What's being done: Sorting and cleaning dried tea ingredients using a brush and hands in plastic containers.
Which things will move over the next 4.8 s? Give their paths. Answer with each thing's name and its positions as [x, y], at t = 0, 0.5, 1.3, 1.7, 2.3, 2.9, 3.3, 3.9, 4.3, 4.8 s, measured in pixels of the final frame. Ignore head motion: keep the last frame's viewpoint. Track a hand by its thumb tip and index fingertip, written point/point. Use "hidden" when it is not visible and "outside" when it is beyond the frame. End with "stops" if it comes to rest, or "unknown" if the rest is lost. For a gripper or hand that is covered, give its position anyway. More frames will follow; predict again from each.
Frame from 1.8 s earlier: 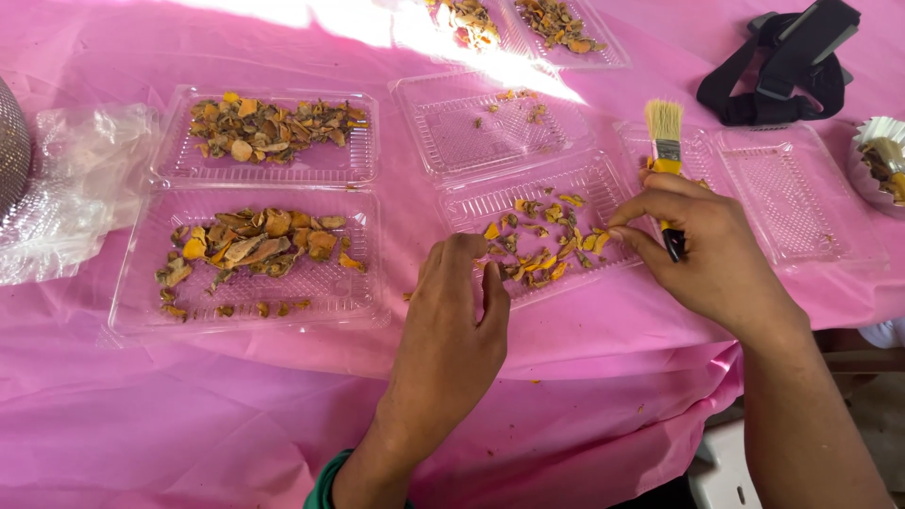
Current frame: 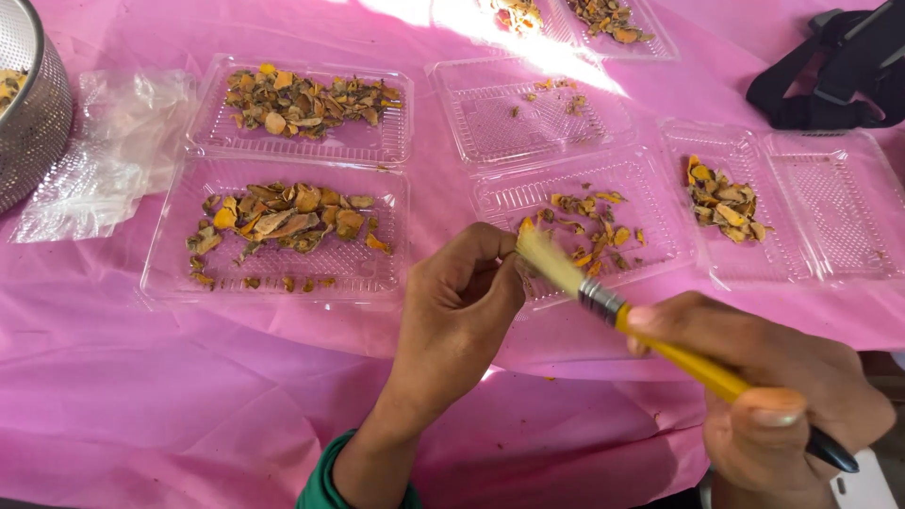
yellow-handled paintbrush: [672, 349] [707, 282] [618, 270] [691, 283] [728, 392] [845, 199] [729, 217] [630, 165] [636, 195] [606, 215]
pale orange dried slice: [525, 240] [551, 259] [584, 296] [562, 274] [557, 262] hidden hidden hidden hidden hidden
small brown dried tea piece: hidden hidden hidden hidden hidden hidden hidden [571, 205] [555, 235] [548, 246]
left hand: [522, 263]/[523, 281] [543, 279]/[534, 301] [564, 301]/[575, 292] [549, 298]/[547, 309] [551, 286]/[556, 299] [544, 282]/[550, 263] [525, 273]/[528, 252] [511, 275]/[525, 251] [548, 263]/[550, 237] [540, 271]/[552, 254]
right hand: [737, 365]/[657, 335] [745, 365]/[714, 364] [586, 302]/[587, 282] [685, 291]/[676, 261] [747, 394]/[697, 358] [771, 194]/[797, 197] [689, 227]/[675, 196] [575, 210]/[566, 203] [573, 246]/[572, 236] [554, 258]/[558, 255]

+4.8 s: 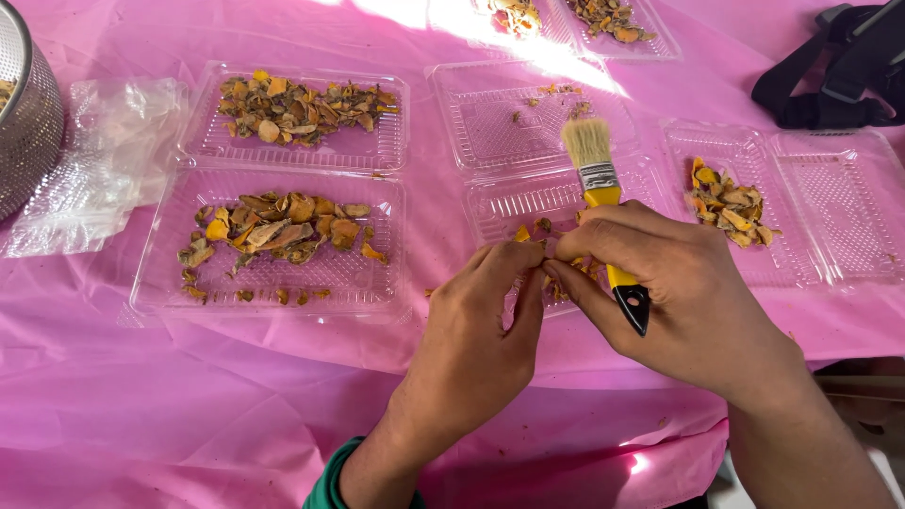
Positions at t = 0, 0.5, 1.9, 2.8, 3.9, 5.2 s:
yellow-handled paintbrush: [608, 223] [742, 359] [647, 293] [688, 395] [842, 213] [669, 203]
small brown dried tea piece: [547, 256] [530, 268] [582, 294] [556, 281] hidden hidden
left hand: [539, 281]/[552, 263] [528, 279]/[523, 291] [571, 317]/[578, 311] [549, 302]/[544, 318] [526, 272]/[527, 259] [540, 286]/[543, 296]
right hand: [554, 268]/[558, 265] [810, 384]/[719, 345] [592, 304]/[602, 279] [736, 421]/[658, 368] [786, 211]/[804, 192] [622, 263]/[619, 262]

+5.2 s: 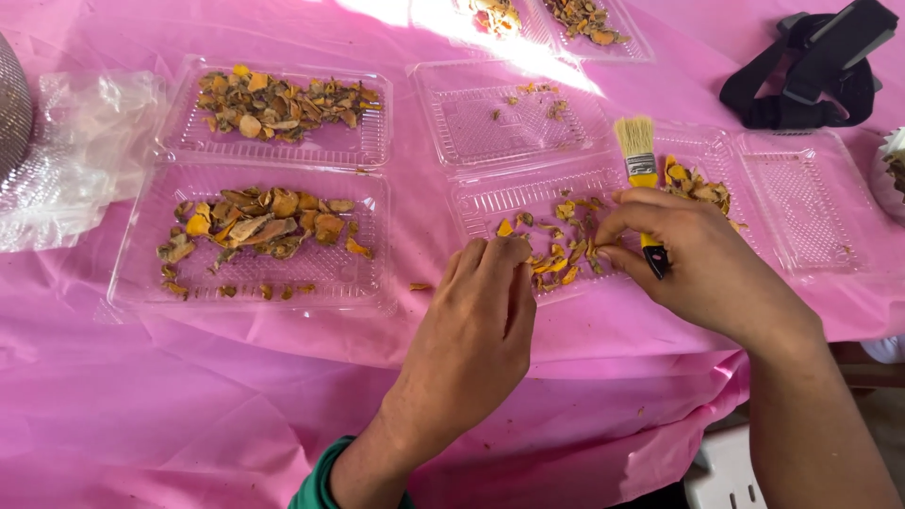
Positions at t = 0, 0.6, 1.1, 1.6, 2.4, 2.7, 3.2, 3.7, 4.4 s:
yellow-handled paintbrush: [645, 195] [572, 212] [661, 239] [671, 360] [601, 249] [589, 256] [712, 304] [625, 232] [776, 184]
small brown dried tea piece: [595, 246] [520, 257] [504, 250] [516, 259] [546, 263] [543, 266] [507, 246] [547, 272] hidden
left hand: [524, 275]/[528, 284] [515, 274]/[522, 273] [496, 262]/[492, 275] [507, 267]/[505, 280] [528, 276]/[532, 275] [535, 287]/[541, 278] [498, 265]/[495, 272] [532, 287]/[533, 287] [506, 257]/[505, 235]
right hand: [601, 253]/[599, 253] [524, 263]/[543, 271] [691, 297]/[635, 223] [696, 361]/[627, 349] [570, 276]/[577, 255] [548, 279]/[554, 262] [722, 322]/[687, 311] [585, 285]/[599, 236] [749, 184]/[725, 164]

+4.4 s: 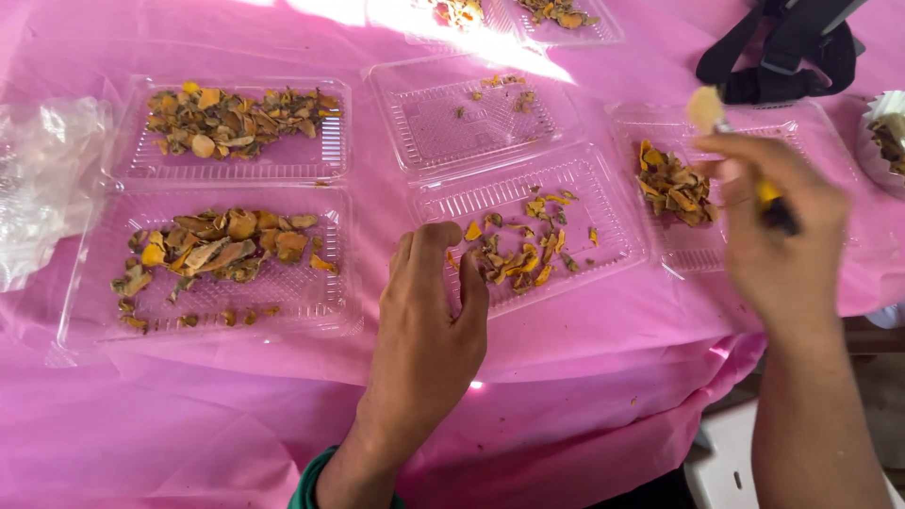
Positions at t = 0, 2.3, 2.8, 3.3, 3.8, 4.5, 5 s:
yellow-handled paintbrush: [747, 167] [672, 308] [594, 249] [587, 255] [556, 262] [711, 257] [728, 224]
long thin dried slice: hidden [481, 252] [505, 268] [549, 289] [516, 297] [513, 286] [669, 220]
left hand: [470, 264]/[468, 242] [466, 269]/[462, 295] [495, 302]/[487, 307] [511, 320]/[522, 296] [501, 322]/[495, 330] [499, 317]/[495, 328] [507, 299]/[508, 285]
right hand: [719, 169]/[694, 149] [722, 352]/[652, 299] [578, 263]/[565, 243] [570, 279]/[567, 252] [542, 273]/[536, 258] [716, 265]/[697, 243] [673, 223]/[684, 211]

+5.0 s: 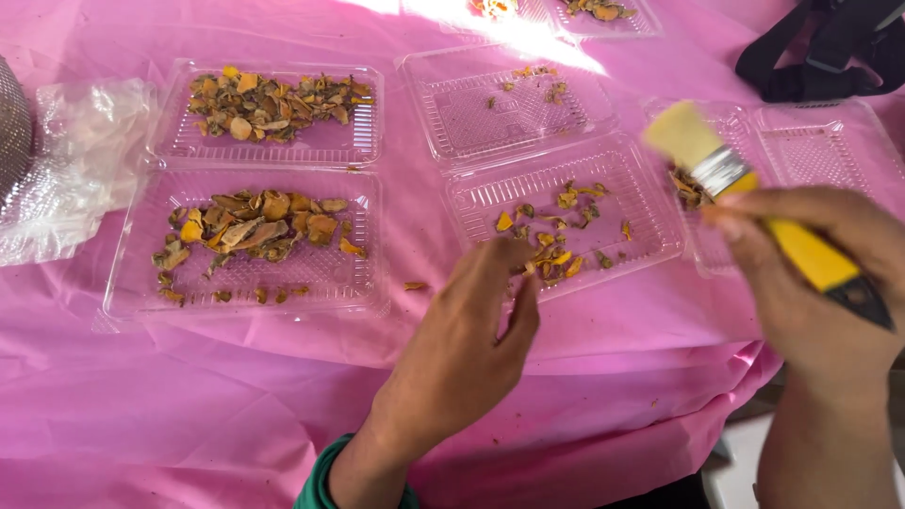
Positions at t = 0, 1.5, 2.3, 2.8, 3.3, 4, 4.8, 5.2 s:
yellow-handled paintbrush: [771, 219] [602, 183] [627, 220] [636, 353] [683, 287] [596, 278] [742, 315] [608, 283]
rounded yellow dried slice: [503, 222] [525, 217] [544, 272] [517, 236] [525, 264] [553, 293] [529, 275] [559, 298]
left hand: [535, 286]/[537, 273] [496, 251]/[500, 253] [525, 293]/[519, 298] [516, 268]/[508, 278] [514, 284]/[510, 291] [542, 306]/[550, 302] [516, 301]/[513, 307] [543, 314]/[553, 319]
right hand: [711, 216]/[723, 205] [540, 242]/[532, 230] [602, 291]/[577, 268] [713, 406]/[660, 345] [700, 348]/[672, 301] [566, 296]/[574, 274] [752, 350]/[723, 316] [569, 299]/[582, 288]

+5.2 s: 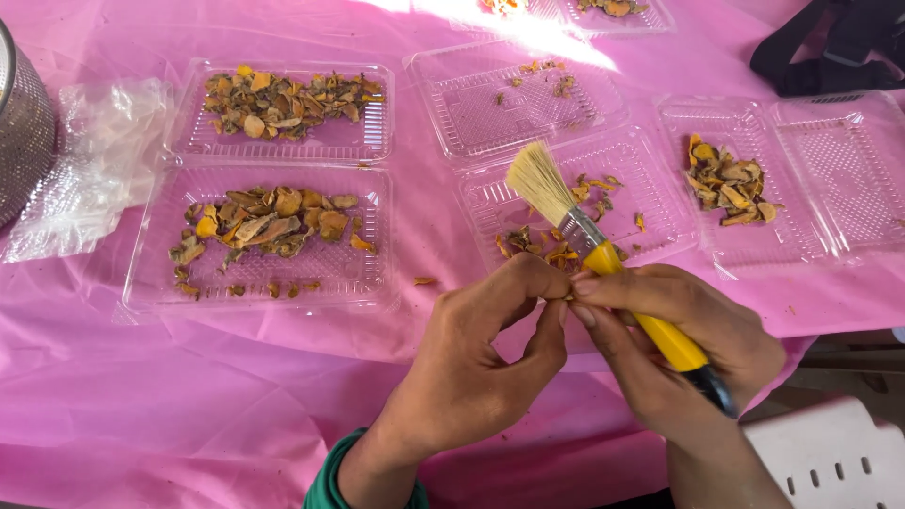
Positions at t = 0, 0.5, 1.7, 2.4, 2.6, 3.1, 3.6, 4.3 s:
yellow-handled paintbrush: [619, 280] [845, 160] [618, 207] [684, 325] [740, 242] [857, 170] [819, 146] [626, 149]
rounded yellow dried slice: [570, 294] [766, 229] [771, 239] stops
narrow orange dried slice: hidden hidden [559, 258] [532, 230] [544, 247] [767, 181] hidden hidden
left hand: [554, 310]/[563, 315] [513, 261]/[509, 242] [535, 269]/[547, 251] [522, 260]/[528, 264] [526, 267]/[530, 263] [524, 255]/[526, 228] [515, 254]/[518, 231] [509, 254]/[518, 237]
right hand: [580, 296]/[593, 285] [805, 165]/[810, 177] [583, 244]/[575, 251] [820, 359]/[693, 334] [776, 247]/[714, 245] [757, 192]/[772, 177] [723, 172]/[730, 170] [574, 207]/[566, 197]

